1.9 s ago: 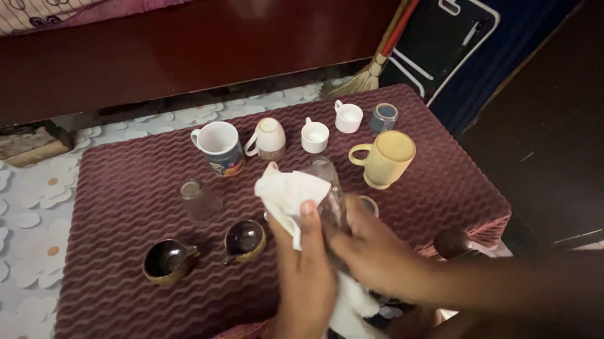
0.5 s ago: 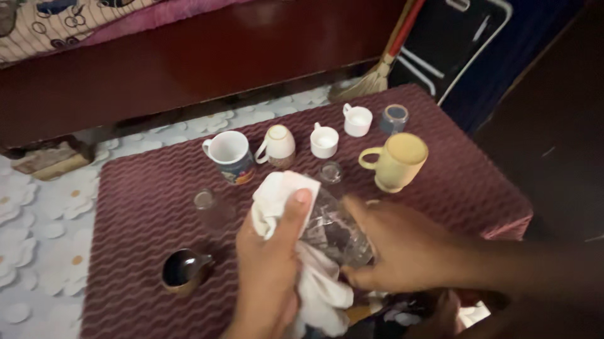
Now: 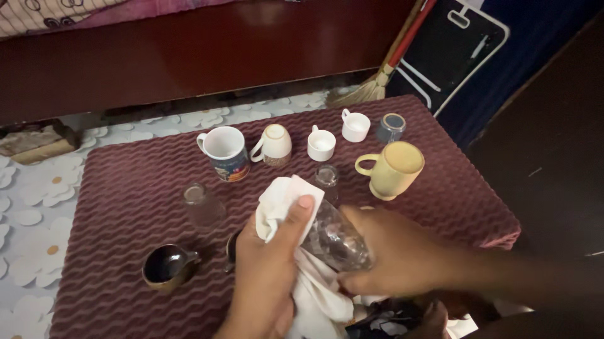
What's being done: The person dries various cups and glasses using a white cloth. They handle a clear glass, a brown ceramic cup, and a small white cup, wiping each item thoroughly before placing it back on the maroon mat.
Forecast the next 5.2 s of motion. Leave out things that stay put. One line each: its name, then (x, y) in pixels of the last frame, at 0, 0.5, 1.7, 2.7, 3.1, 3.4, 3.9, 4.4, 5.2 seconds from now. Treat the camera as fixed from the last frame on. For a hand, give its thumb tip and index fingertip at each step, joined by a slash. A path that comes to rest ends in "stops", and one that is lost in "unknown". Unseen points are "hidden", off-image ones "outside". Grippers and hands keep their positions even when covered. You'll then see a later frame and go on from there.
white cloth: (304, 254) (297, 261) (296, 257) (289, 261) (275, 250) (181, 225) (277, 239) (179, 295) (287, 260)
clear drinking glass: (332, 235) (330, 240) (329, 237) (332, 238) (323, 214) (337, 152) (264, 168) hidden hidden
clear drinking glass: (203, 205) (203, 205) (203, 205) (203, 205) (203, 205) (203, 205) (203, 205) (203, 205) (265, 170)
left hand: (304, 201)/(307, 196) (302, 203)/(311, 199) (294, 203)/(298, 192) (282, 205)/(295, 193) (250, 187)/(266, 195) (140, 149)/(159, 152) (294, 262)/(260, 242) (284, 299)/(267, 271) (294, 261)/(275, 245)
right hand: (344, 283)/(341, 227) (358, 274)/(330, 273) (340, 274)/(333, 220) (357, 246)/(331, 272) (335, 255)/(330, 216) (346, 174)/(364, 158) (257, 175)/(270, 151) (218, 195)/(206, 164) (265, 179)/(258, 142)

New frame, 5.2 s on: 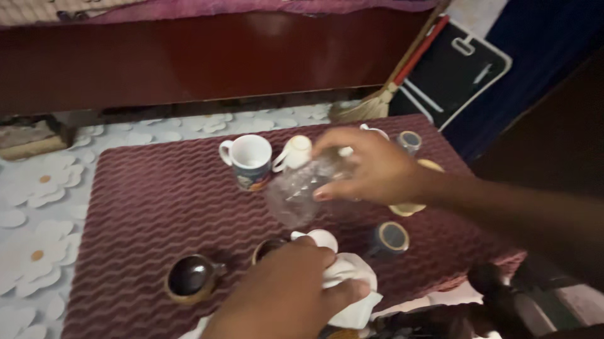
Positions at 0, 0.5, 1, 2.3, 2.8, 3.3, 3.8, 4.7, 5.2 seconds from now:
white cloth: (347, 282) (441, 235) (440, 281) (422, 287) (426, 286) (408, 281) (408, 289) (412, 279) (401, 283)
clear drinking glass: (307, 188) (445, 251) (424, 278) (407, 266) (404, 264) (406, 262) (404, 256) (401, 255) (395, 256)
left hand: (361, 284)/(329, 265) (443, 267)/(395, 256) (451, 320)/(458, 299) (448, 318)/(422, 254) (450, 313)/(432, 258) (435, 293)/(417, 258) (425, 284)/(416, 253) (435, 288)/(427, 256) (423, 285)/(414, 259)
right hand: (323, 198)/(314, 161) (441, 215)/(424, 247) (457, 231)/(446, 262) (452, 266)/(429, 253) (449, 240)/(421, 239) (479, 268)/(431, 231) (477, 277)/(434, 228) (455, 243)/(422, 242) (434, 229)/(412, 269)

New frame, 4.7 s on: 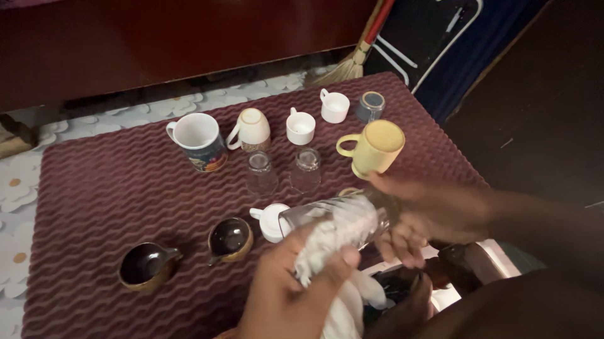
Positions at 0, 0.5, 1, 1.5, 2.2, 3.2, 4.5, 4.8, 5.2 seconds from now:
white cloth: (332, 250) (322, 255) (324, 259) (325, 250) (327, 250) (332, 250) (325, 245) (321, 247) (326, 253)
clear drinking glass: (338, 224) (333, 225) (336, 228) (330, 226) (342, 231) (346, 231) (345, 228) (342, 226) (346, 234)
left hand: (352, 256)/(352, 224) (340, 255)/(340, 228) (343, 253)/(343, 225) (346, 256)/(341, 220) (337, 254)/(336, 225) (334, 241)/(345, 230) (339, 256)/(340, 224) (325, 244)/(332, 216) (339, 256)/(349, 235)
right hand: (380, 207)/(359, 208) (362, 194)/(351, 237) (366, 201)/(349, 217) (367, 224)/(351, 201) (382, 242)/(349, 205) (386, 253)/(349, 203) (377, 226)/(360, 201) (378, 229)/(357, 186) (387, 217)/(354, 220)

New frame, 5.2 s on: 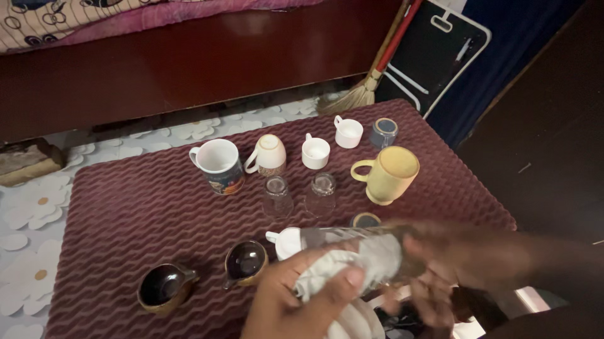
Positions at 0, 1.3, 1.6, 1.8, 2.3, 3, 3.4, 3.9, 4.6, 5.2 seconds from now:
white cloth: (342, 275) (341, 273) (334, 272) (340, 275) (342, 272) (347, 282) (369, 292) (366, 285) (345, 280) (365, 299)
clear drinking glass: (361, 256) (358, 251) (354, 253) (358, 256) (361, 256) (363, 258) (380, 267) (381, 265) (362, 259) (379, 281)
left hand: (355, 278)/(363, 257) (344, 261)/(353, 249) (347, 262)/(354, 252) (344, 269)/(355, 254) (352, 276)/(354, 250) (369, 305)/(367, 247) (392, 322)/(390, 257) (382, 320)/(383, 261) (370, 303)/(369, 251) (388, 338)/(394, 297)
right hand: (401, 240)/(367, 242) (406, 274)/(373, 208) (397, 285)/(370, 219) (399, 271)/(367, 231) (409, 250)/(366, 238) (410, 284)/(376, 222) (400, 258)/(384, 244) (432, 283)/(382, 248) (390, 291)/(376, 221) (395, 321)/(339, 237)

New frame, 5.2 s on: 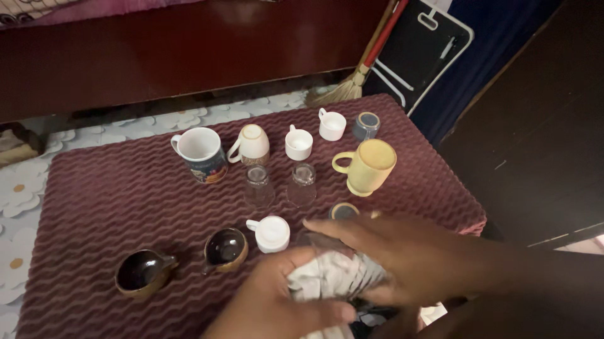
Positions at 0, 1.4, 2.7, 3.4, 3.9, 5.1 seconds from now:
white cloth: (330, 281) (284, 203) (329, 226) (318, 240) (288, 226) (296, 237)
clear drinking glass: (344, 264) (330, 225) (419, 147) (392, 212) (391, 196) (331, 211)
left hand: (349, 316)/(358, 279) (284, 220)/(301, 205) (295, 211)/(302, 207) (294, 240)/(294, 209) (281, 233)/(269, 196) (331, 237)/(283, 210)
right hand: (358, 301)/(308, 222) (330, 252)/(347, 188) (456, 142)/(408, 154) (442, 208)/(386, 214) (435, 186)/(366, 185) (330, 224)/(327, 196)

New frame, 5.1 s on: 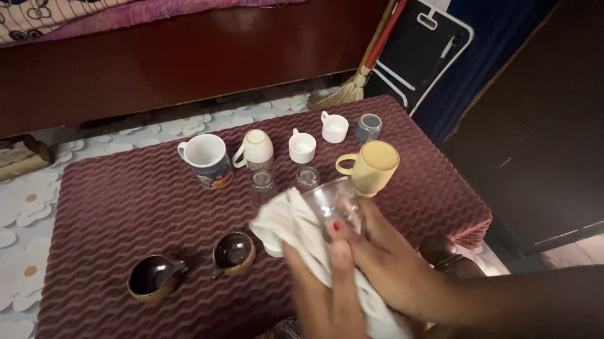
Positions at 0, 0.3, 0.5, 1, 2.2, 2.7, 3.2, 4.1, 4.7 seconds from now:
white cloth: (304, 240) (283, 243) (286, 250) (302, 279) (295, 274) (292, 279) (293, 254) (257, 237) (336, 278)
clear drinking glass: (338, 215) (327, 229) (331, 243) (337, 250) (327, 248) (334, 253) (339, 225) (347, 244) (373, 300)
left hand: (339, 240)/(292, 214) (317, 221)/(290, 192) (328, 227)/(298, 198) (306, 222)/(305, 200) (301, 227)/(301, 219) (299, 227)/(302, 221) (283, 232)/(299, 208) (248, 227)/(248, 213) (405, 331)/(393, 286)
right hand: (338, 227)/(334, 200) (321, 280)/(312, 205) (341, 309)/(331, 261) (360, 303)/(346, 290) (357, 300)/(339, 279) (366, 292)/(338, 294) (338, 277)/(342, 180) (381, 286)/(340, 205) outside/(344, 271)

